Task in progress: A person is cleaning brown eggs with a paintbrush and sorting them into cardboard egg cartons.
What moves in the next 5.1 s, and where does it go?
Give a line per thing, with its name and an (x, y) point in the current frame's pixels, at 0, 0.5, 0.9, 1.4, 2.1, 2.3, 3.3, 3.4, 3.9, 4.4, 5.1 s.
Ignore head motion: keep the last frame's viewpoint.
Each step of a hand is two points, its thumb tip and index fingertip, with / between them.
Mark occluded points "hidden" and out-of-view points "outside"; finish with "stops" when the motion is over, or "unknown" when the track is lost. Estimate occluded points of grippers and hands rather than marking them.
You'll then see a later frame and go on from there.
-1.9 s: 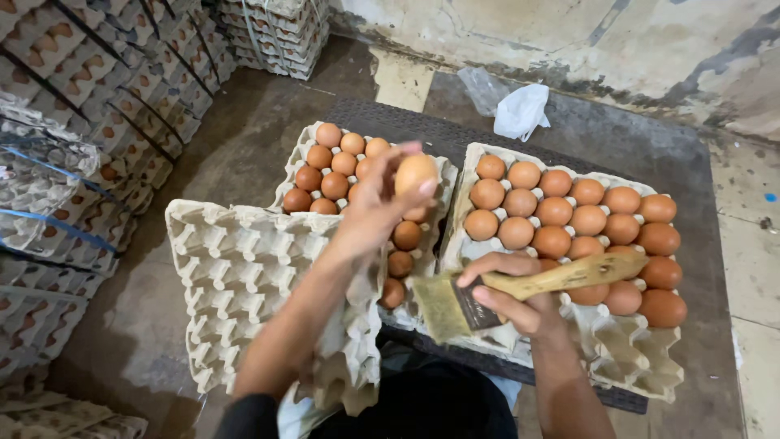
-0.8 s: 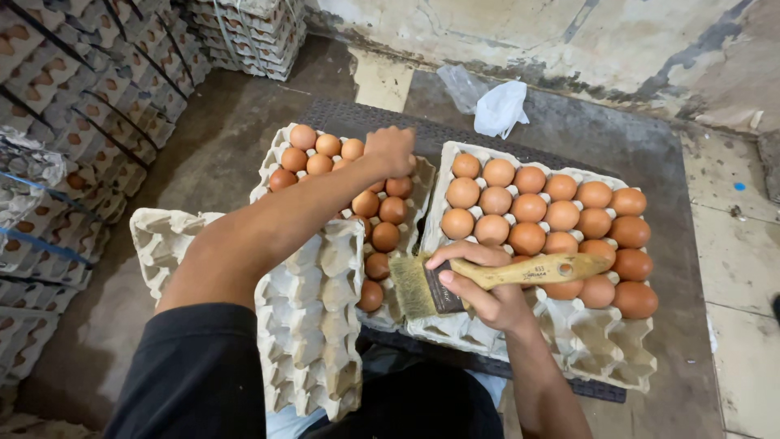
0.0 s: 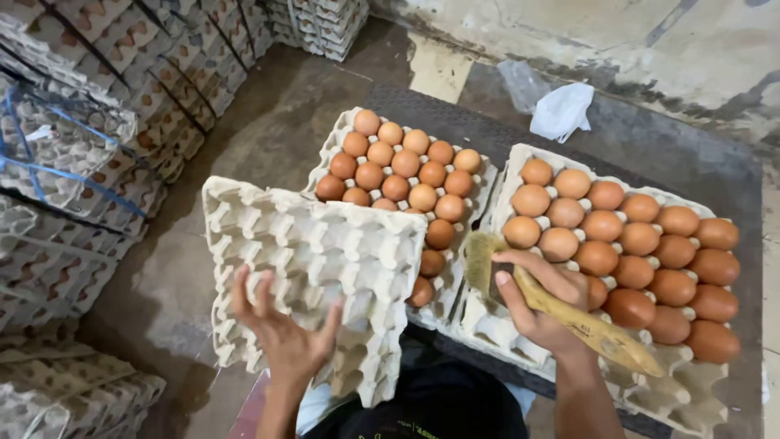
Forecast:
wooden-handled paintbrush: (546, 301) (544, 304) (562, 349) (563, 357) (567, 363) (562, 365) (567, 369) (567, 367) (564, 368) (565, 367) (559, 364)
cardboard egg tray: (311, 283) (311, 282) (310, 263) (369, 191) (387, 203) (372, 208) (352, 178) (345, 162) (338, 166) (387, 203) (384, 206)
left hand: (339, 298)/(275, 268) (365, 323)/(313, 288) (350, 328)/(306, 278) (415, 228)/(380, 200) (447, 249)/(410, 169) (429, 254)/(393, 176) (404, 211)/(365, 176) (392, 201)/(356, 168) (320, 234)/(344, 193) (347, 245)/(382, 212) (422, 236)/(436, 182)
right hand: (503, 272)/(499, 257) (505, 272)/(503, 259) (532, 319)/(542, 287) (540, 327)/(549, 296) (543, 329)/(549, 301) (544, 327)/(551, 299) (546, 332)/(557, 303) (543, 334)/(557, 305) stops

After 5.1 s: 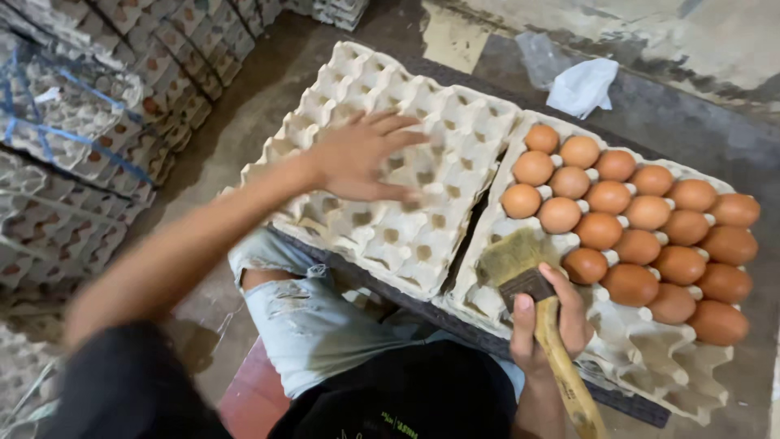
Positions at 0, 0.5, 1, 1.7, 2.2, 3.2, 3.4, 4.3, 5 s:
wooden-handled paintbrush: (546, 332) (547, 329) (548, 325) (545, 321) (544, 330) (763, 316) (653, 236) (540, 245) (545, 252)
brown egg: (584, 266) (584, 266) (584, 266) (584, 266) (584, 266) (569, 187) (458, 173) (443, 195) (442, 189)
left hand: (411, 198)/(430, 144) (484, 159)/(482, 121) (513, 132)/(514, 114) (450, 195)/(432, 142) (513, 212)/(525, 175) (556, 192)/(577, 162) (445, 167)/(461, 152) (441, 174)/(466, 171) (448, 187)/(471, 183)
right hand: (526, 298)/(548, 271) (525, 299)/(547, 273) (526, 297)/(549, 272) (522, 296)/(547, 272) (519, 297)/(546, 273) (711, 305)/(714, 264) (602, 221)/(602, 186) (501, 217)/(503, 199) (485, 221)/(487, 209)

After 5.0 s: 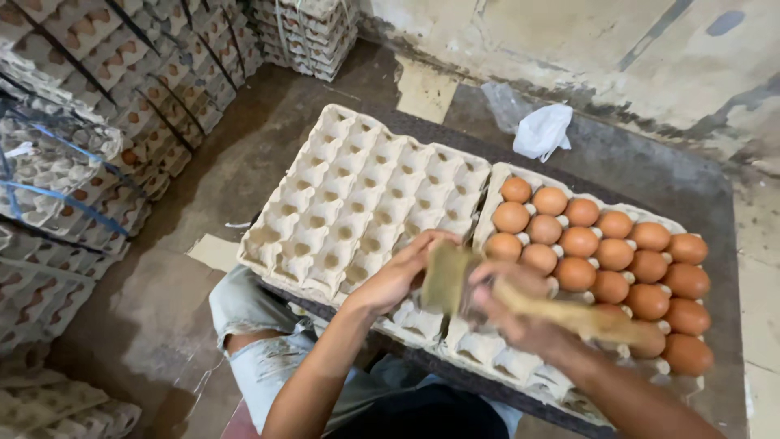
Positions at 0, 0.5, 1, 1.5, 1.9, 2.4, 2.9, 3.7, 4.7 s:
wooden-handled paintbrush: (530, 305) (540, 299) (565, 277) (577, 276) (556, 285) (568, 275) (572, 286) (555, 297) (514, 328)
brown egg: (432, 245) (431, 242) (434, 244) (447, 252) (442, 264) (437, 249) (444, 249) (442, 242) (392, 180)
left hand: (437, 243)/(457, 237) (440, 243)/(452, 222) (444, 253)/(450, 222) (444, 240)/(464, 235) (441, 242)/(467, 236) (436, 249)/(454, 233) (435, 236)/(458, 225) (445, 244)/(445, 213) (411, 196)/(390, 159)
right hand: (473, 276)/(474, 265) (492, 272)/(488, 260) (496, 279)/(489, 265) (513, 259)/(508, 244) (488, 288)/(476, 273) (499, 267)/(490, 251) (504, 267)/(498, 252) (503, 270)/(495, 258) (471, 298)/(466, 291)

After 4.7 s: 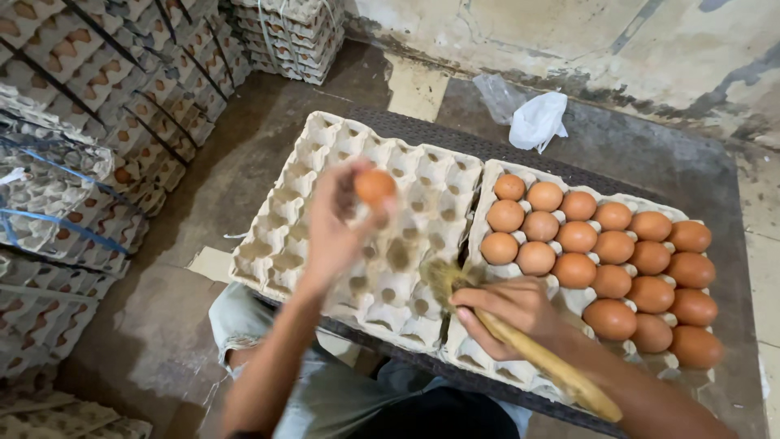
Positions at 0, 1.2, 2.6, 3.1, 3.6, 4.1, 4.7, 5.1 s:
wooden-handled paintbrush: (506, 335) (506, 355) (569, 304) (569, 296) (571, 290) (570, 305) (575, 290) (575, 294)
brown egg: (374, 188) (318, 134) stops
light brown egg: (498, 248) (498, 248) (435, 264) (434, 259) (435, 262) (434, 253) (430, 257) (439, 259)
left hand: (393, 204)/(370, 167) (432, 180)/(445, 151) (428, 248)/(455, 261) (420, 242)/(443, 236) (420, 246)/(444, 237) (441, 254)/(435, 229) (444, 270)/(432, 231) (437, 257)/(448, 240)
right hand: (460, 307)/(455, 300) (460, 322)/(451, 316) (507, 290)/(500, 276) (478, 313)/(466, 304) (505, 273)/(498, 258) (501, 291)/(490, 282) (511, 282)/(498, 274) (502, 292)/(492, 282)

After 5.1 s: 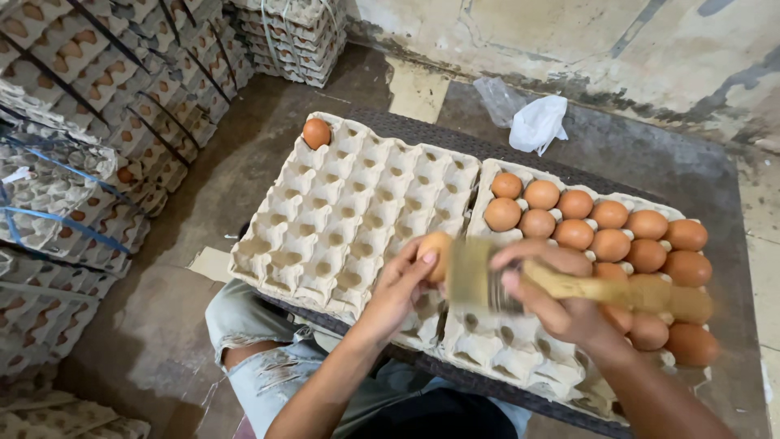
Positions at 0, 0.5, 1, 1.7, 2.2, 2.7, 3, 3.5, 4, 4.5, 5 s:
wooden-handled paintbrush: (567, 287) (570, 283) (574, 282) (571, 298) (570, 295) (564, 302) (564, 287) (567, 286) (570, 291) (578, 292) (545, 329)
light brown egg: (435, 255) (436, 261) (438, 257) (433, 249) (435, 253) (433, 247) (437, 248) (427, 257) (443, 247) (440, 245) (424, 222)
left hand: (432, 253)/(444, 237) (430, 252)/(449, 242) (433, 253)/(446, 237) (430, 254)/(425, 229) (431, 251)/(430, 230) (427, 251)/(435, 235) (430, 254)/(428, 225) (422, 252)/(441, 222) (442, 253)/(443, 221) (436, 250)/(430, 222) (414, 228)/(419, 206)
right hand: (495, 285)/(485, 276) (498, 281)/(488, 271) (503, 267)/(493, 251) (501, 269)/(495, 261) (500, 273)/(492, 265) (492, 288)/(483, 279) (490, 289)/(481, 282) (499, 278)/(490, 267) (501, 284)/(494, 273) (512, 279)/(503, 269) (478, 314)/(469, 305)

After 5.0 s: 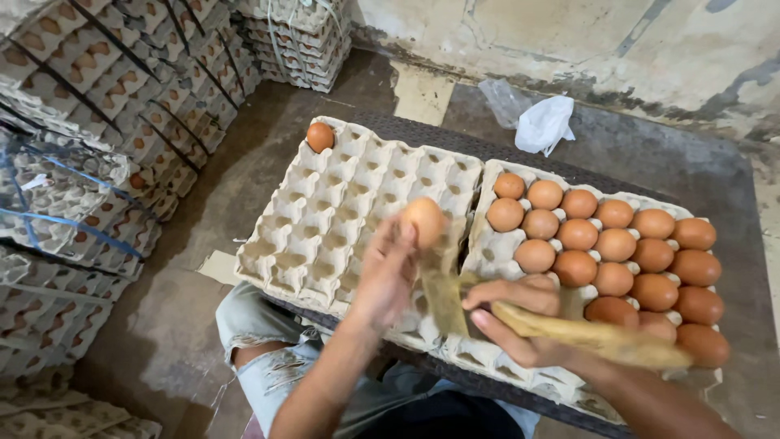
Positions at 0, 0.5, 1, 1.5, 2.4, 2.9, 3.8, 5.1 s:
wooden-handled paintbrush: (542, 327) (505, 355) (500, 351) (495, 358) (555, 309) (552, 296) (566, 279) (568, 270)
light brown egg: (422, 222) (348, 140) (353, 142) (346, 144) stops
light brown egg: (535, 256) (535, 256) (535, 256) (536, 255) (422, 253) (425, 246) (431, 260) (432, 262)
left hand: (412, 228)/(418, 207) (362, 153)/(347, 125) (357, 147)/(345, 145) (530, 266)/(548, 237) (424, 246)/(440, 247) (432, 237)/(440, 232) (425, 253)/(442, 242) (435, 259)/(445, 238)
right hand: (475, 313)/(466, 304) (453, 319)/(445, 311) (456, 317)/(444, 309) (450, 322)/(439, 314) (501, 288)/(495, 267) (474, 301)/(465, 290) (486, 296)/(476, 286) (504, 262)/(493, 246)

